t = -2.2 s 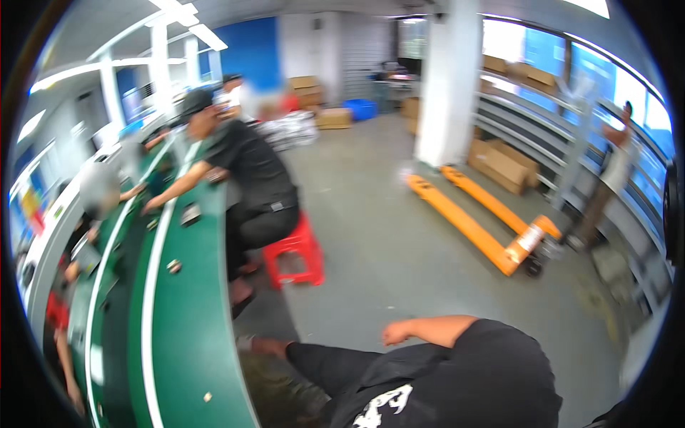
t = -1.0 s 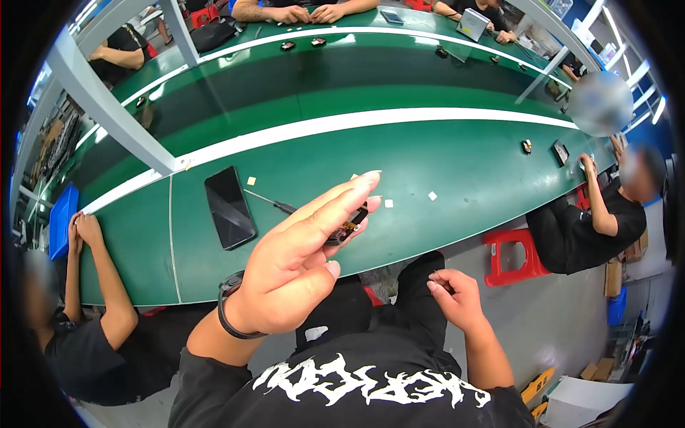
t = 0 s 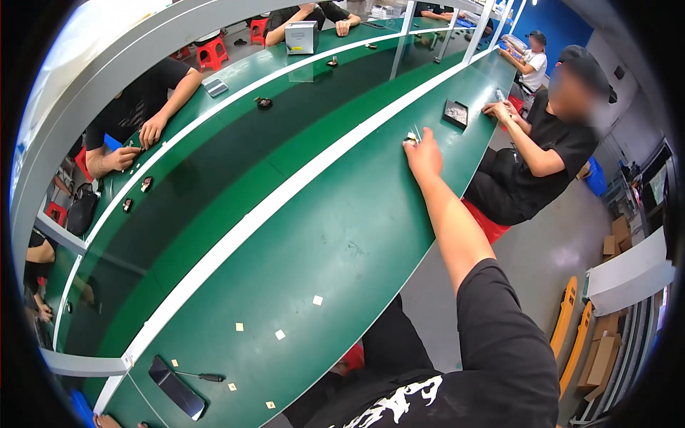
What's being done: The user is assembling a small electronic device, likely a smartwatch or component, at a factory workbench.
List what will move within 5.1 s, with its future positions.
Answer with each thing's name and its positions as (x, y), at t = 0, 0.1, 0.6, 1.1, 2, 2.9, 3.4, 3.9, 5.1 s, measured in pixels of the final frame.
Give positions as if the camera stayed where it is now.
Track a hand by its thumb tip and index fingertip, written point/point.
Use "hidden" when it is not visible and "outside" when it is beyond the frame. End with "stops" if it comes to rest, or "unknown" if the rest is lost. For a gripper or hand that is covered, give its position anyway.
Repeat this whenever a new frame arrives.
open black smartwatch case: (411, 139) (414, 137) (259, 354) (259, 414) outside outside outside outside (295, 425)
metal tweezers: (416, 133) (415, 130) (372, 223) (271, 409) (298, 419) (307, 423) (308, 426) (330, 419) hidden
left hand: (137, 423)/(140, 425) (135, 422)/(138, 427) (256, 380)/(254, 347) (273, 402)/(270, 388) outside/(274, 412) outside/(284, 414) outside/(293, 415) outside/(294, 414) (301, 425)/(303, 411)
right hand: (406, 145)/(424, 134) (407, 141)/(427, 131) (272, 360)/(267, 335) (275, 410)/(268, 404) (320, 419)/(310, 417) (319, 427)/(317, 423) (323, 423)/(317, 424) outside (311, 424)/(307, 418)

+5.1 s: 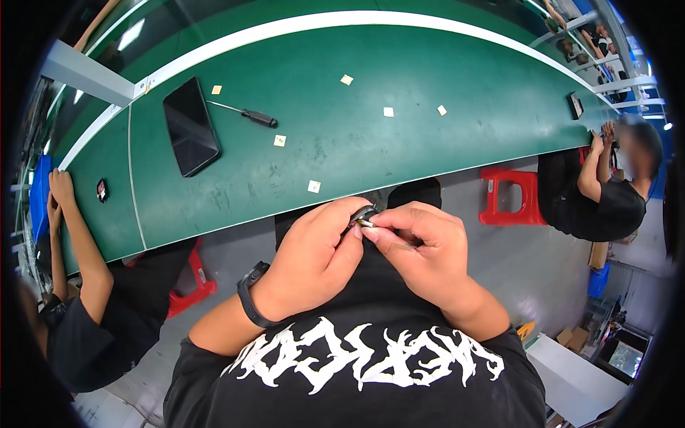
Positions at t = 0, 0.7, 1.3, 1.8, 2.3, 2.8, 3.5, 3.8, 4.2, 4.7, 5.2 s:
open black smartwatch case: (363, 217) (355, 217) (191, 162) (114, 206) (117, 200) stops
open black smartwatch case: hidden hidden hidden (564, 108) (564, 108) (539, 106) (452, 109) (349, 175) (377, 182) (390, 184) (399, 180)
black smartphone: (192, 126) (192, 126) (192, 126) (192, 126) (192, 126) (192, 126) (192, 126) (192, 126) (210, 132) (206, 126) (200, 121)
left hand: (354, 229)/(370, 209) (351, 226)/(370, 210) (202, 167)/(200, 143) (112, 200)/(110, 201) (177, 193)/(170, 191) (180, 203)/(175, 193) (328, 170)/(325, 144) (298, 154)/(289, 120) (211, 93)/(186, 88) (217, 105)/(189, 94) (215, 127)/(187, 95)
right hand: (371, 231)/(375, 219) (360, 227)/(367, 202) (410, 187)/(404, 177) (482, 142)/(478, 146) (547, 119)/(555, 122) (555, 107)/(565, 112) (434, 127)/(446, 100) (349, 199)/(357, 151) (369, 199)/(385, 161) (376, 197)/(391, 166) (379, 192)/(395, 166)

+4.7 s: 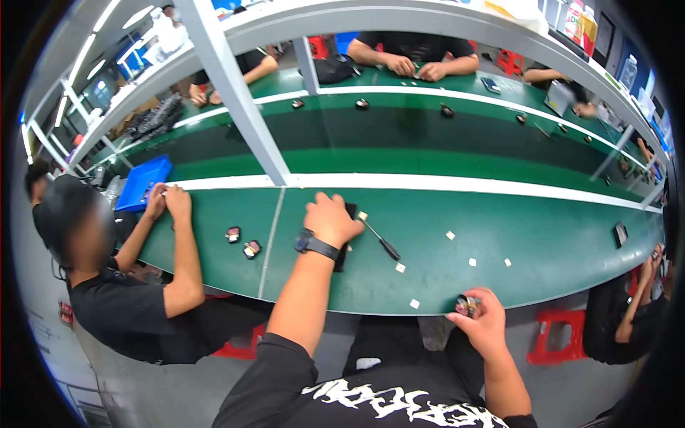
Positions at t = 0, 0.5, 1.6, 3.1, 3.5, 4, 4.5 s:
open black smartwatch case: (466, 306) (470, 306) (472, 310) (480, 310) (466, 316) (453, 307) (439, 303)
black smartphone: (345, 235) (342, 230) (332, 232) (321, 229) (332, 230) stops
left hand: (357, 224)/(335, 205) (351, 239)/(335, 206) (332, 266)/(308, 237) (316, 262)/(287, 232) (418, 305)/(423, 285) (432, 313)/(435, 294) (429, 312)/(436, 288)
right hand: (451, 318)/(466, 298) (453, 316)/(468, 299) (452, 315)/(465, 301) (454, 315)/(465, 301) (440, 325)/(450, 304) (445, 323)/(454, 302) (454, 325)/(473, 332)

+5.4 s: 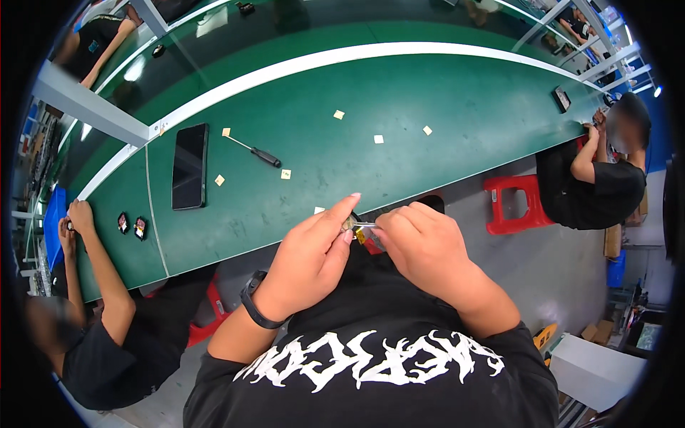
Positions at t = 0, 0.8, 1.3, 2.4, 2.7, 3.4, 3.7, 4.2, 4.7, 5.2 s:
open black smartwatch case: (351, 227) (350, 237) (357, 235) (357, 243) (356, 238) (352, 241) (359, 238) (358, 219) (155, 235) (143, 232)
metal tweezers: (366, 226) (372, 236) (408, 227) (387, 224) (395, 223) (389, 236) (406, 229) (404, 217) hidden hidden
left hand: (344, 236)/(357, 196) (343, 247)/(357, 210) (348, 245)/(360, 218) (352, 254)/(371, 229) (356, 246)/(361, 218) (350, 253)/(354, 242) (350, 262)/(359, 221) (351, 233)/(359, 197) (155, 234)/(152, 236) (139, 234)/(128, 232)
right hand: (387, 232)/(391, 230) (381, 244)/(386, 237) (373, 237)/(379, 237) (362, 242)/(372, 233) (367, 236)/(369, 233) (360, 241)/(366, 246) (373, 231)/(374, 227) (373, 226)/(377, 216) (524, 104)/(544, 106) (518, 100)/(523, 99)

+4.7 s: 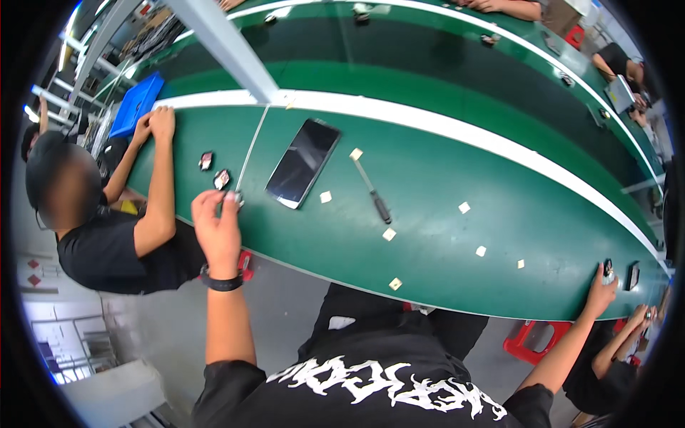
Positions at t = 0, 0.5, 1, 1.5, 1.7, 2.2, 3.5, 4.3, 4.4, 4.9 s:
open black smartwatch case: (232, 200) (221, 189) stops
open black smartwatch case: (608, 269) (609, 259) (518, 262) (522, 269) (526, 268) (522, 273) (425, 269) (426, 273) stops
left hand: (232, 199)/(228, 197) (217, 188)/(207, 178) unknown
right hand: (602, 265)/(616, 275) (601, 257)/(605, 259) (534, 245)/(539, 237) (526, 248)/(545, 237) (522, 252)/(543, 244) (496, 259)/(521, 248) (442, 286)/(446, 283) (434, 265)/(437, 249) (429, 270)/(432, 256) (440, 275)/(444, 266)

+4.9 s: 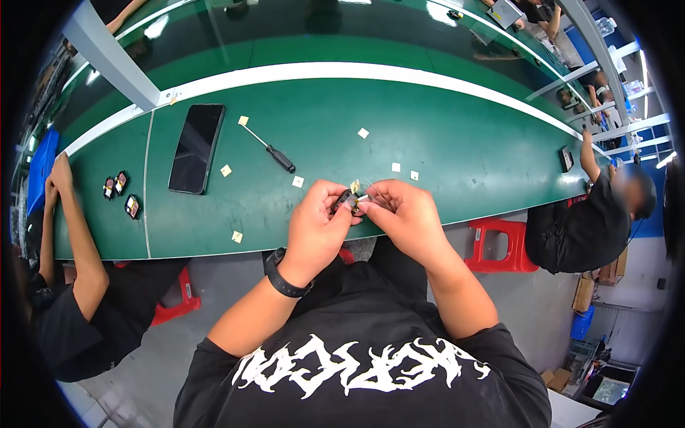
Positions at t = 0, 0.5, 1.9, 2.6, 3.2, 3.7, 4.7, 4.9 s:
open black smartwatch case: (349, 201) (348, 202) (338, 198) (329, 194) (332, 195) (347, 207) stops
metal tweezers: (365, 197) (375, 208) (367, 183) (357, 207) (367, 188) (381, 195) stops
left hand: (351, 203)/(350, 192) (350, 205)/(352, 195) (338, 208)/(339, 189) (328, 202)/(325, 182) (334, 199)/(336, 178) (354, 207)/(352, 200) stops
right hand: (368, 204)/(369, 195) (365, 207)/(367, 201) (342, 197)/(354, 189) (342, 189)/(338, 177) (343, 190)/(343, 186) (360, 197)/(356, 208) stops

